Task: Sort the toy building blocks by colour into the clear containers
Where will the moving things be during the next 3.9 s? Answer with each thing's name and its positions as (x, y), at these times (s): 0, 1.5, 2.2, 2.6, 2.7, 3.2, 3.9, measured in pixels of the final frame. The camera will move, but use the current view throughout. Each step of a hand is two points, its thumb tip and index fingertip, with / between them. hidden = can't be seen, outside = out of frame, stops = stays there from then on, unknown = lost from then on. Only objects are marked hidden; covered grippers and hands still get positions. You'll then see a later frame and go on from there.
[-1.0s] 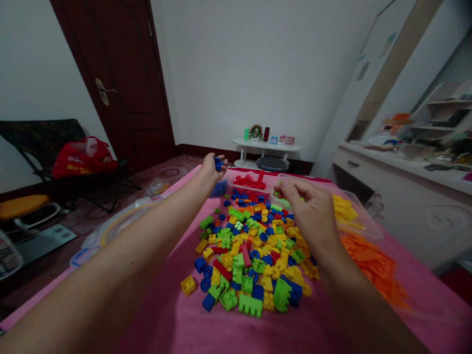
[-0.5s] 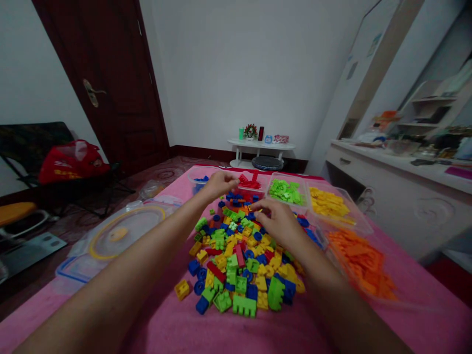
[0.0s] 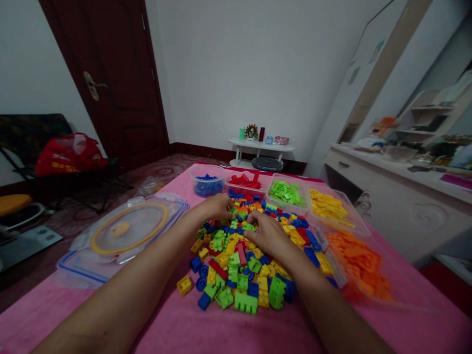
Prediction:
handful of green blocks: hidden (253, 220) (283, 207) hidden hidden hidden hidden
left hand: (233, 217)/(233, 214) (264, 186)/(263, 179) (251, 193)/(252, 201) (246, 201)/(249, 200) (245, 208)/(248, 206) (247, 223)/(247, 223) (251, 252)/(252, 234)
right hand: (247, 234)/(250, 224) (256, 204)/(248, 207) (283, 192)/(282, 194) (282, 183)/(283, 181) (269, 197)/(268, 197) (263, 218)/(257, 213) (267, 243)/(262, 234)

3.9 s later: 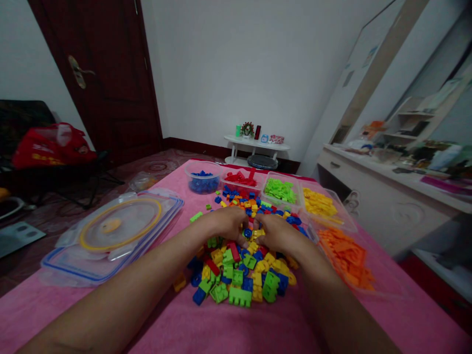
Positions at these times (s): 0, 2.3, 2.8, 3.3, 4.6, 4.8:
clear container of orange blocks: (344, 257) (343, 258) hidden hidden (366, 254) (366, 254)
left hand: (246, 248)/(247, 230) (253, 201)/(262, 200) (252, 202)/(260, 201) (253, 205)/(260, 204) (250, 220)/(256, 216) (254, 239)/(262, 232)
right hand: (262, 239)/(256, 231) (362, 247)/(371, 252) unknown

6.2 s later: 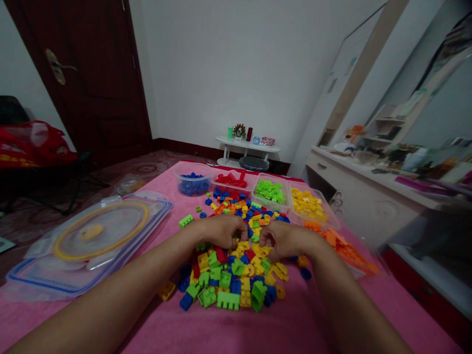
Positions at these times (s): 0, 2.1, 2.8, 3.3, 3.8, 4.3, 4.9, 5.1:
handful of red blocks: hidden hidden hidden (249, 209) (230, 241) (215, 238) (232, 225) (229, 227)
left hand: (233, 244)/(245, 243) (248, 213)/(253, 210) (229, 204)/(234, 203) (235, 188)/(239, 192) (225, 182)/(229, 185) (214, 177)/(218, 175) stops
right hand: (273, 262)/(263, 249) (299, 187)/(306, 188) (280, 242)/(270, 230) (247, 202)/(244, 201) (218, 256)/(222, 245) (207, 226)/(202, 226) (226, 228)/(224, 230) (200, 247)/(197, 249)

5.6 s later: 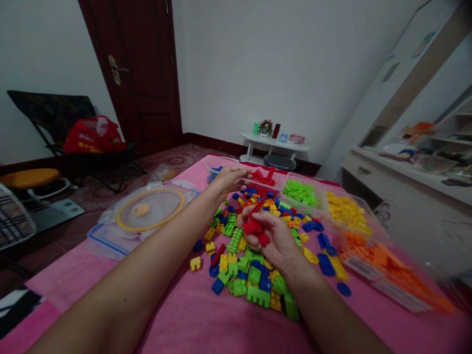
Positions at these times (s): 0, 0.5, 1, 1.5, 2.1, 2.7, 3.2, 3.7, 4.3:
handful of red blocks: (254, 228) (223, 254) (276, 204) (268, 217) (256, 171) hidden hidden hidden hidden
pile of mixed colour blocks: (257, 251) (257, 251) (257, 251) (257, 251) (257, 251) (257, 251) (257, 251) (257, 251) (276, 242)
left hand: (248, 172)/(252, 172) (247, 173)/(252, 172) (264, 183)/(270, 199) (276, 199)/(287, 212) (255, 162)/(263, 164) (277, 173)/(278, 168) (271, 180)/(263, 180) (272, 172)/(269, 172) (261, 193)/(262, 193)
right hand: (249, 215)/(242, 217) (223, 259)/(215, 252) (264, 204)/(262, 195) (300, 179)/(274, 190) (358, 175)/(339, 183) (331, 175)/(316, 187) (338, 175)/(321, 187) (190, 291)/(192, 265) (246, 227)/(243, 230)

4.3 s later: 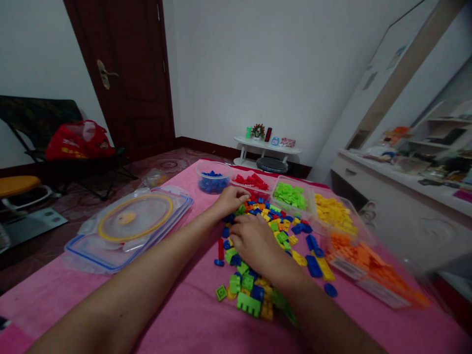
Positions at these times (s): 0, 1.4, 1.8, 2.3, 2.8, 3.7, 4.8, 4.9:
pile of mixed colour blocks: (265, 246) (255, 237) (250, 251) stops
left hand: (250, 196)/(252, 197) (289, 281)/(289, 273) (267, 223)/(270, 222) (243, 222)/(245, 219) (234, 228)/(240, 229) (252, 214)/(248, 214) (237, 236)/(253, 222) (234, 237)/(251, 224)
right hand: (234, 232)/(232, 235) (325, 280)/(315, 262) (288, 253)/(280, 249) (272, 239)/(262, 219) (276, 227)/(269, 215) (273, 230)/(267, 214) (292, 235)/(290, 235) (296, 244)/(288, 236)

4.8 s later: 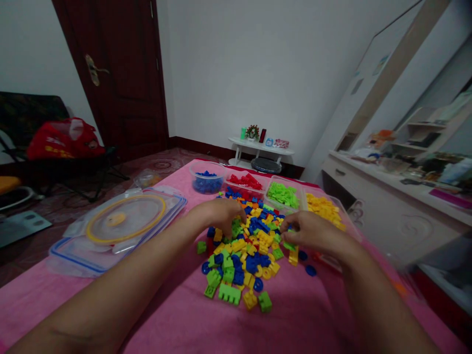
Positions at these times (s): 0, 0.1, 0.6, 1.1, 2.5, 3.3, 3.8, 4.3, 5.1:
small yellow blocks: hidden hidden hidden hidden hidden hidden (266, 200) (267, 206) (269, 215)
left hand: (231, 235)/(246, 221) (228, 236)/(245, 223) (242, 225)/(245, 215) (261, 207)/(259, 194) (234, 205)/(237, 204) (242, 216)/(244, 215) (246, 201)/(245, 200) (267, 210)/(279, 207) (259, 214)/(268, 208)
right hand: (284, 233)/(282, 233) (287, 241)/(280, 234) (281, 236)/(276, 229) (281, 199)/(273, 199) (285, 177)/(285, 179) (266, 232)/(272, 231) (267, 202)/(267, 207) (272, 199)/(266, 205) (273, 199)/(267, 197)

